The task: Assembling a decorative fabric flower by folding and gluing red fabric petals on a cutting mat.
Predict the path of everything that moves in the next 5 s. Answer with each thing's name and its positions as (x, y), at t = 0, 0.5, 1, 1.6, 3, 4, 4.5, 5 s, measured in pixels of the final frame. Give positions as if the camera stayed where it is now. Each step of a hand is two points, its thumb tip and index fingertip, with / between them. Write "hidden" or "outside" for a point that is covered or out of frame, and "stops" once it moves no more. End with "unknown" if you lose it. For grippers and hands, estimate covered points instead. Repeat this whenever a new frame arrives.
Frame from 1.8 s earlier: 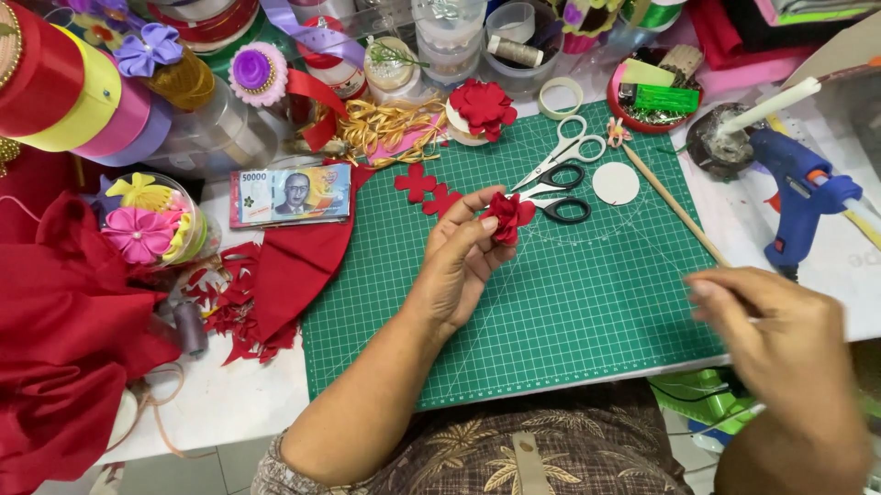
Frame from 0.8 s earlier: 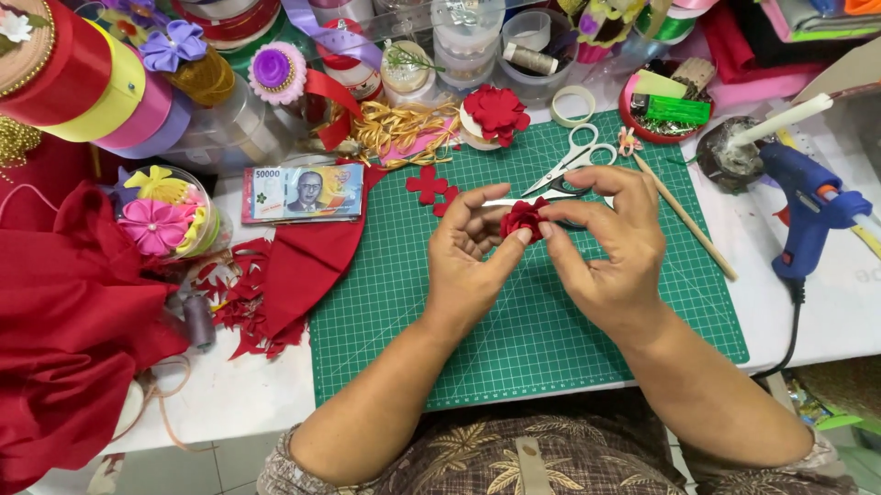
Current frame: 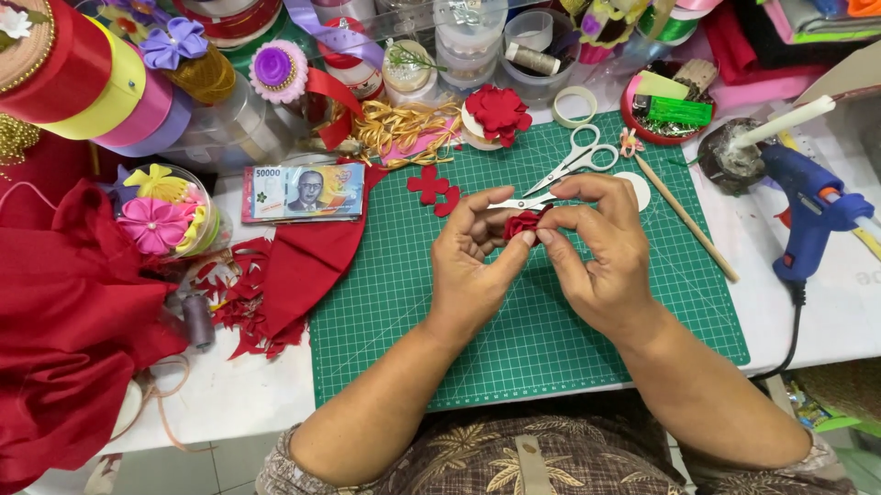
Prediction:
red fabric flower: (524, 226) (526, 228) (525, 223) (511, 206) (525, 218) (512, 205) stops
left hand: (532, 235)/(510, 188) (533, 236)/(513, 190) (518, 225)/(510, 190) (503, 214)/(494, 183) (535, 226)/(520, 193) (516, 216)/(497, 184) (520, 212)/(506, 184) (511, 208)/(507, 186)
right hand: (545, 222)/(543, 228) (542, 229)/(542, 236) (593, 197)/(574, 193) (546, 227)/(529, 190) (559, 221)/(528, 193) (516, 206)/(508, 177) (520, 203)/(512, 176) (523, 202)/(516, 182)

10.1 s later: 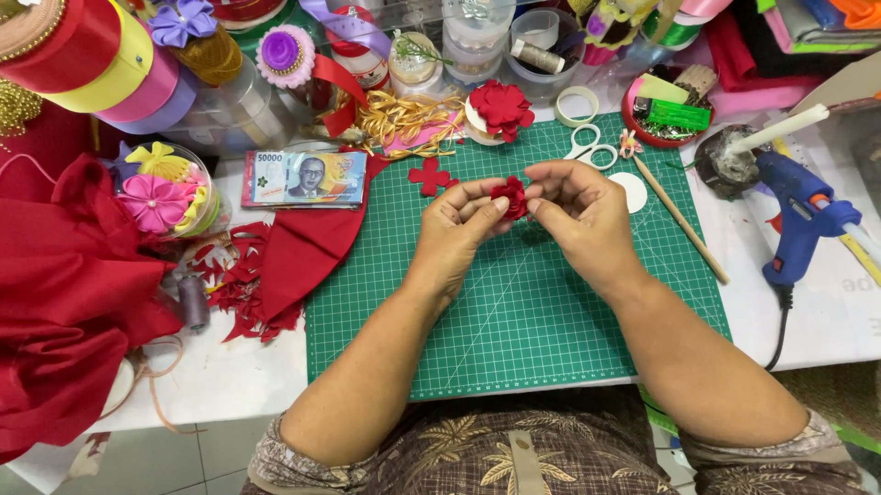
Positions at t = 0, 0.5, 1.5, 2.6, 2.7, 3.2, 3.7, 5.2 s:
right hand: (530, 203)/(525, 173) (536, 200)/(526, 170) (519, 202)/(523, 194) (521, 204)/(521, 203) (524, 205)/(522, 202) (527, 201)/(530, 193) (524, 200)/(528, 187) (521, 195)/(523, 188)

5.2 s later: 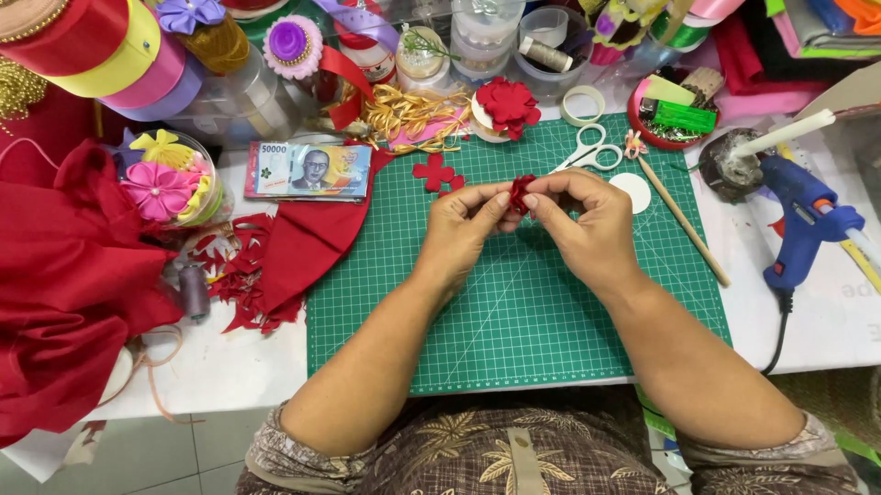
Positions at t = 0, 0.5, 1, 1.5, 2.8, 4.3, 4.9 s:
red fabric flower: (522, 194) (512, 193) (507, 191) (490, 181) (449, 155) (519, 239) (493, 192)
red four-petal fabric cutout: hidden hidden hidden (510, 101) (511, 248) (514, 273) (516, 293)
left hand: (509, 194)/(515, 182) (496, 178)/(513, 184) (516, 197)/(504, 177) (491, 186)/(485, 172) (444, 154)/(443, 150) (518, 238)/(523, 223) (489, 193)/(492, 182)
right hand: (528, 193)/(530, 185) (551, 182)/(542, 169) (545, 182)/(537, 171) (519, 120)/(518, 95) (519, 227)/(512, 224) (513, 294)/(519, 273) (541, 284)/(535, 283)

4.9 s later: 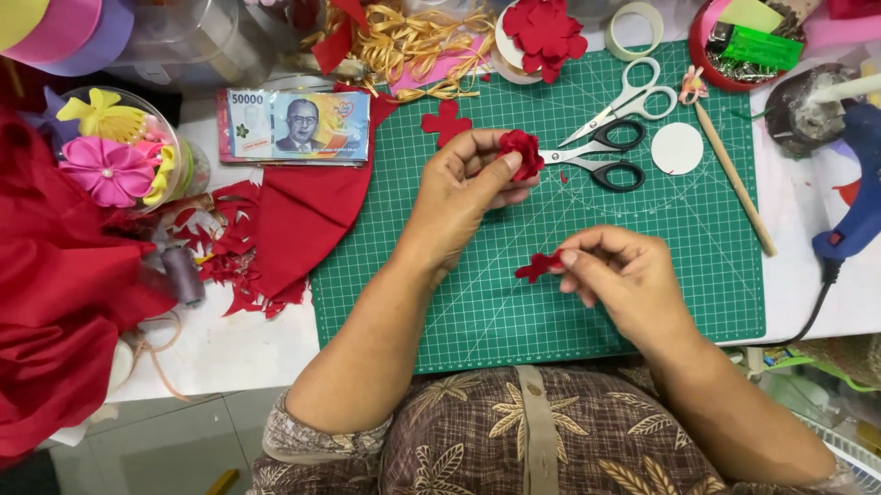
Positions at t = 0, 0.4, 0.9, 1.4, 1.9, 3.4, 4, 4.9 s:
red fabric flower: (519, 154) (520, 155) (546, 210) (545, 209) (511, 160) (517, 303) stops
red four-petal fabric cutout: (540, 267) (535, 249) stops
blue hot glue gun: (866, 172) (866, 172) (866, 172) (866, 172) (866, 172) (655, 289) (635, 283) (628, 281)
left hand: (516, 158)/(518, 139) (521, 159)/(521, 140) (543, 211)/(551, 187) (543, 212)/(549, 186) (512, 171)/(510, 143) (522, 316)/(519, 290) (524, 312)/(525, 303) (525, 312)/(528, 297)
right hand: (568, 258)/(561, 256) (581, 242)/(559, 236) (566, 265)/(540, 252) (577, 271)/(576, 271) (812, 276)/(822, 286) (645, 312)/(641, 298) (631, 312)/(646, 321) (624, 316)/(645, 330)

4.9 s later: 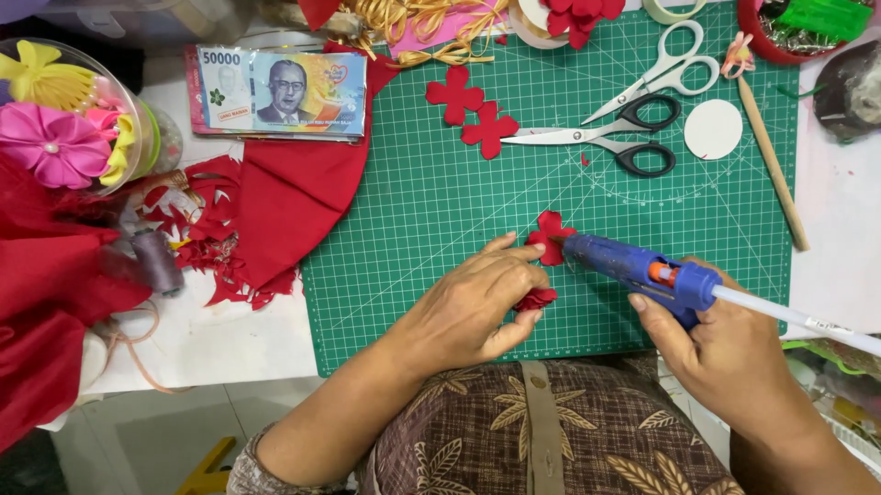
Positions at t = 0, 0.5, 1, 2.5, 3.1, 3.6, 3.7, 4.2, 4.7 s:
red fabric flower: (535, 298) (535, 297) (535, 296) (548, 303) (546, 259) (551, 264) (556, 268) (569, 290) (568, 289)
blue hot glue gun: (650, 275) (645, 277) (650, 278) outside outside outside stops
left hand: (538, 309)/(543, 294) (537, 308)/(542, 291) (539, 307)/(542, 291) (553, 319)/(554, 284) (548, 272)/(543, 242) (560, 283)/(537, 225) (565, 291)/(547, 237) (577, 316)/(561, 267) (562, 309)/(555, 280)
right hand: (642, 312)/(662, 326) (638, 313)/(662, 333) (642, 317)/(676, 352) outside outside (870, 276)/outside (814, 310)/(819, 300) (580, 309)/(591, 297) (570, 305)/(581, 288)

